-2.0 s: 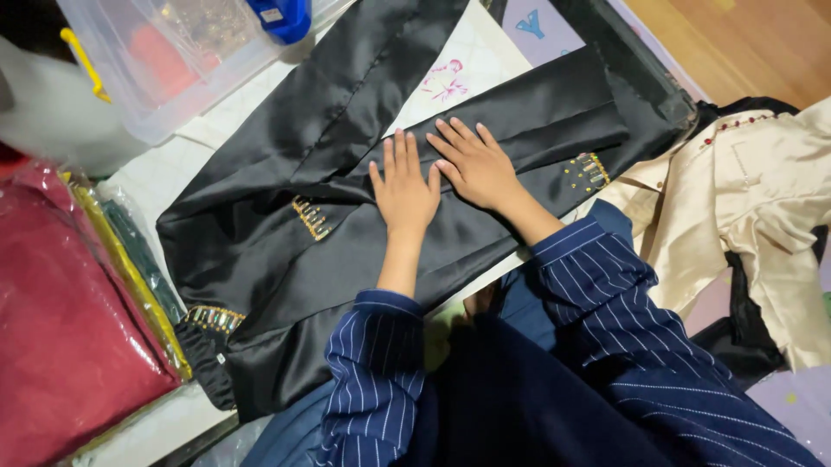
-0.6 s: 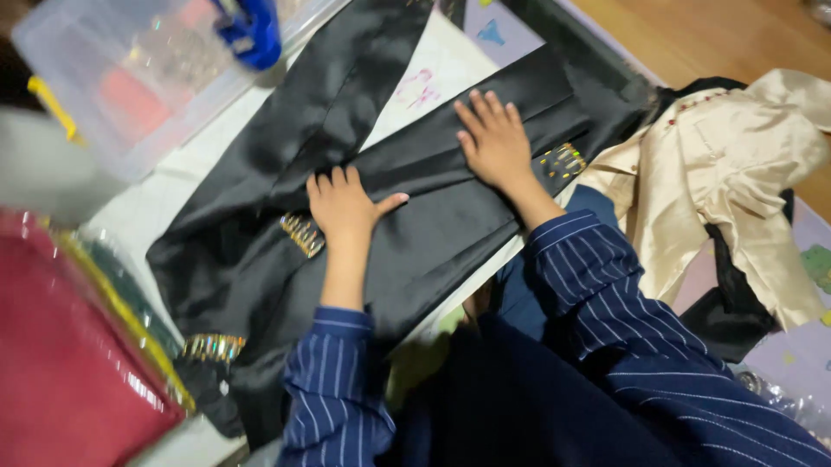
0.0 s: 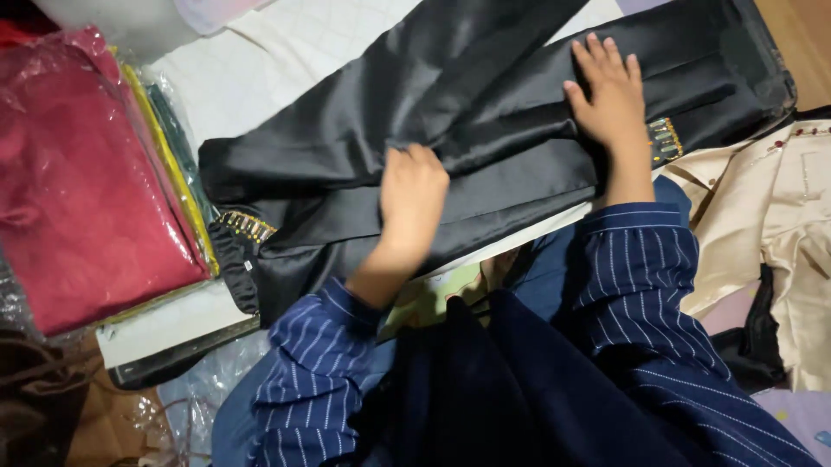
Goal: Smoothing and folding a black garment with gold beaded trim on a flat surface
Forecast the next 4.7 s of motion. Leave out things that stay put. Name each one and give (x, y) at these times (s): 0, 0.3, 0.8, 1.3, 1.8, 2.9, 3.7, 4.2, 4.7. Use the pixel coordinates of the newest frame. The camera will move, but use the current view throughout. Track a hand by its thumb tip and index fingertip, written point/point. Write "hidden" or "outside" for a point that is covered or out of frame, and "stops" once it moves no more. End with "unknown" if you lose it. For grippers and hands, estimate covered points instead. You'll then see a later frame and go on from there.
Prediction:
left hand: (421, 167)/(416, 164) (463, 185)/(462, 153) (437, 77)/(434, 65) (442, 207)/(430, 206) (402, 221)/(384, 175) (373, 171)/(348, 144) (462, 146)/(454, 109) (355, 184)/(317, 164) (259, 212)/(224, 200)
right hand: (569, 86)/(576, 42) (573, 88)/(561, 56) (501, 127)/(486, 102) (477, 152)/(476, 132) (452, 296)/(432, 254) (468, 120)/(459, 85) (546, 87)/(551, 47) (359, 188)/(343, 154) (362, 174)/(353, 140)

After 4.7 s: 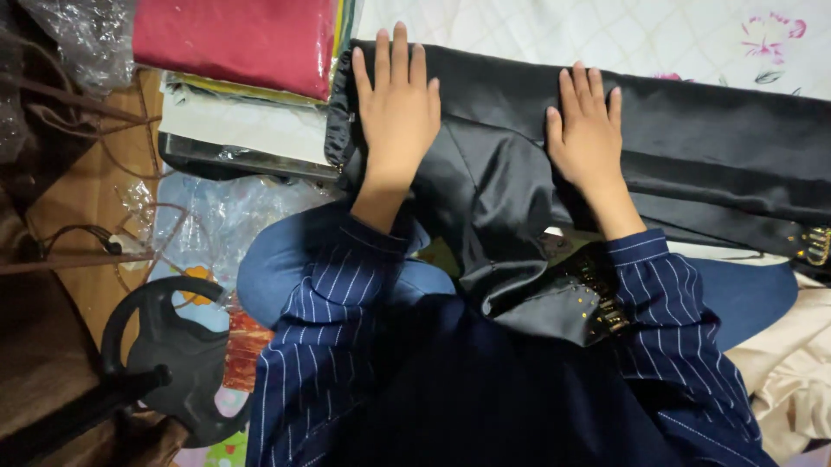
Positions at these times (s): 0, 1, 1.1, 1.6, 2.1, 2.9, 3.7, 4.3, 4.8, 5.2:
black satin garment with gold beaded trim: (545, 156) (545, 156) (545, 156) (545, 156) (545, 156) (545, 156) (545, 156) (545, 156) (570, 160) (569, 160)
left hand: (435, 80)/(415, 45) (454, 84)/(437, 48) (532, 126)/(541, 81) (545, 141)/(558, 100) (673, 149)/(693, 111) (750, 177)/(788, 138) (640, 143)/(652, 100) (483, 122)/(472, 83) (547, 183)/(572, 144) (547, 183)/(570, 143)
right hand: (551, 111)/(567, 72) (599, 112)/(613, 77) (574, 121)/(588, 75) (651, 142)/(675, 101) (690, 145)/(713, 97) (797, 153)/outside (726, 152)/(761, 103) (608, 148)/(626, 108) (550, 276)/(564, 265) (576, 312)/(578, 306)

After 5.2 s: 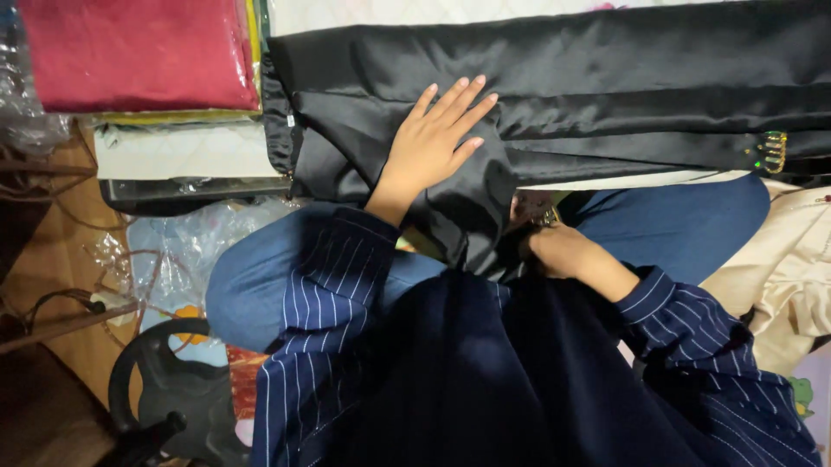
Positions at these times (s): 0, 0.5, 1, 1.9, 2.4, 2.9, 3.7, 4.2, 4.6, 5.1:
black satin garment with gold beaded trim: (519, 110) (539, 112) (554, 107) (563, 114) (584, 108) (595, 118) stops
left hand: (480, 141)/(491, 95) (480, 130)/(493, 85) (476, 125)/(469, 114) (503, 48)/(486, 25) (577, 95)/(580, 57) (560, 123)/(559, 67) (654, 144)/(672, 96) (665, 162)/(689, 81) (702, 137)/(737, 72) (702, 155)/(734, 84)
right hand: (546, 262)/(548, 255) (699, 133)/(698, 126) (678, 51)/(687, 14) (673, 42)/(687, 11) (681, 45)/outside (702, 49)/outside (688, 94)/(725, 34) (768, 96)/(815, 57) (760, 96)/(828, 57) (748, 87)/(769, 49)

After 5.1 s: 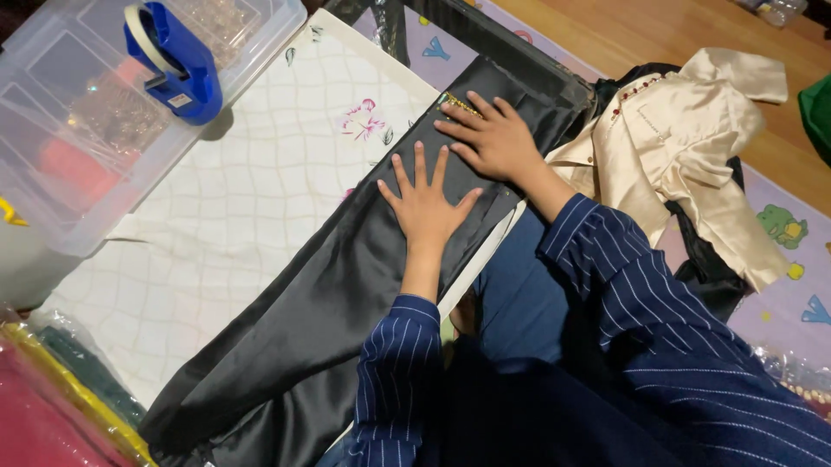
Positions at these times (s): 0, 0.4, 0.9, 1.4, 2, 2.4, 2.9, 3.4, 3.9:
left hand: (478, 195)/(447, 150) (477, 175)/(443, 150) (486, 171)/(441, 123) (485, 175)/(444, 127) (486, 212)/(460, 173) (489, 226)/(459, 188) (438, 234)/(394, 208) (394, 261)/(344, 240) (321, 319)/(258, 320)
right hand: (453, 147)/(438, 124) (492, 98)/(499, 84) (455, 108)/(447, 81) (472, 134)/(470, 88) (470, 135)/(464, 105) (449, 200)/(432, 168) (463, 173)/(462, 138) (407, 208)/(391, 178) (380, 212)/(369, 178)

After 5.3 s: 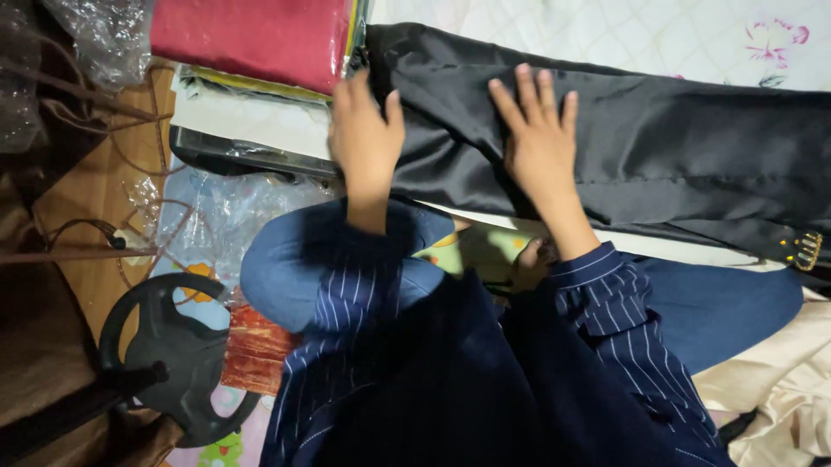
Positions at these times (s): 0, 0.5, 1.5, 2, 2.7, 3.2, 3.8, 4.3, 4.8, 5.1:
black satin garment with gold beaded trim: (584, 149) (578, 148) (588, 151) (585, 140) (576, 111) (685, 120) (767, 141) (801, 151) (803, 171) outside
left hand: (394, 97)/(364, 74) (389, 139)/(325, 140) (388, 123)/(382, 87) (462, 128)/(428, 129) (427, 30)/(392, 43) (629, 53)/(599, 17) (753, 254)/(786, 169) (687, 213)/(777, 164) (665, 214)/(735, 195) (753, 186)/(806, 154)
right hand: (514, 131)/(497, 81) (461, 145)/(454, 98) (475, 136)/(458, 100) (477, 137)/(460, 105) (550, 191)/(563, 120) (687, 130)/(664, 89) outside outside outside outside

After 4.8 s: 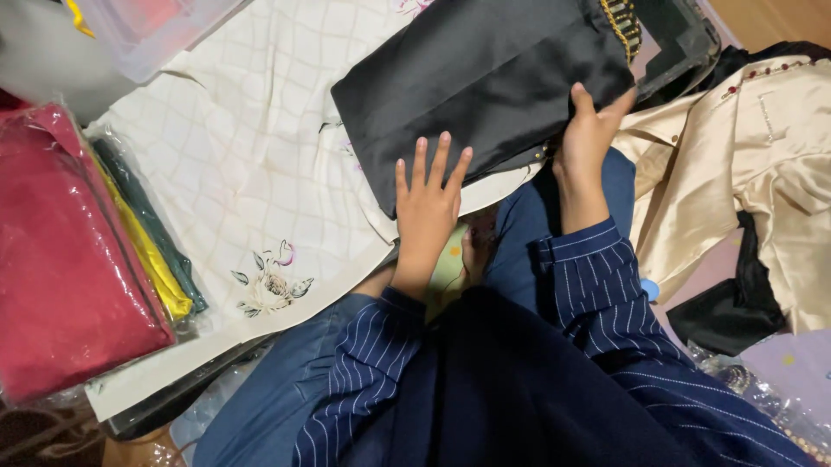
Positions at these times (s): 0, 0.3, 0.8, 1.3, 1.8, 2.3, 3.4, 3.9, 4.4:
black satin garment with gold beaded trim: (483, 97) (476, 89) (476, 89) (476, 89) (476, 89) (476, 89) (487, 55) (484, 65) (490, 48)
left hand: (453, 190)/(467, 148) (459, 140)/(457, 100) (488, 163)/(462, 95) (425, 205)/(419, 146) (416, 204)/(411, 151) (491, 108)/(479, 56) outside/(366, 36) (444, 6)/outside (481, 44)/outside
right hand: (580, 93)/(611, 65) (541, 43)/outside (544, 56)/(558, 15) (552, 52)/(562, 23) (555, 53)/(574, 19) (484, 86)/(483, 36) outside outside outside

